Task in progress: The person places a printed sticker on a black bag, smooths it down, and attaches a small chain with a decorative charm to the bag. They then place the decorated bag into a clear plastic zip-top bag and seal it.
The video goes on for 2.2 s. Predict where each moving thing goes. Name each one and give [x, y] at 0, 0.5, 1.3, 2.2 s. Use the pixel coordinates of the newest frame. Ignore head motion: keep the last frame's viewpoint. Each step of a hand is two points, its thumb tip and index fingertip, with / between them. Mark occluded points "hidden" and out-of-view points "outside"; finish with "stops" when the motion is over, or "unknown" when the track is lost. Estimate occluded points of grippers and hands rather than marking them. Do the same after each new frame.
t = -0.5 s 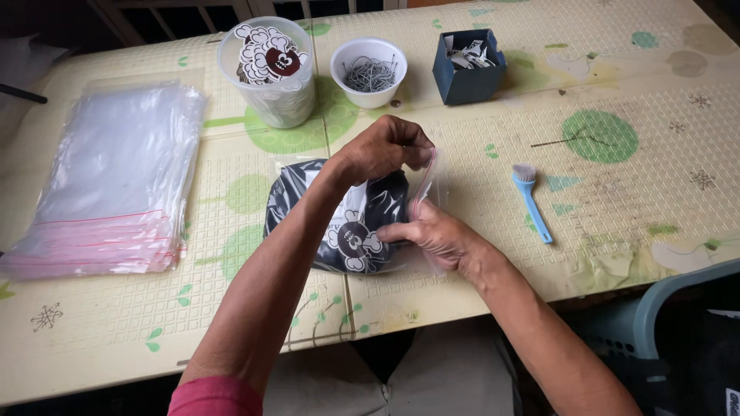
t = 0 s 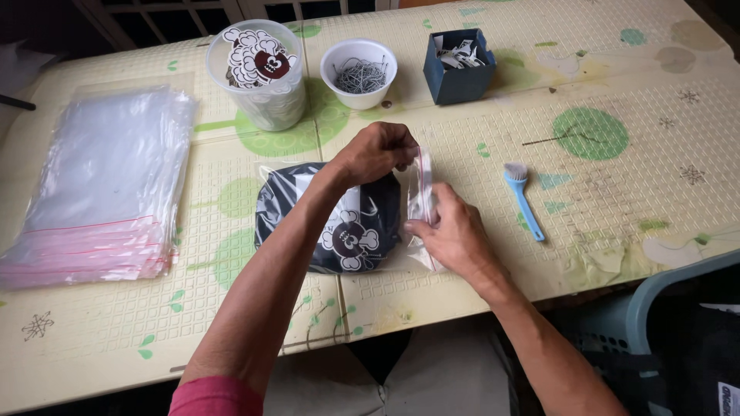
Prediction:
left hand: [415, 157]/[416, 157] [416, 221]/[406, 182] [336, 209]/[317, 170] [426, 232]/[413, 182]
right hand: [408, 225]/[427, 196] [437, 185]/[452, 168] [329, 213]/[346, 174] [421, 159]/[421, 157]

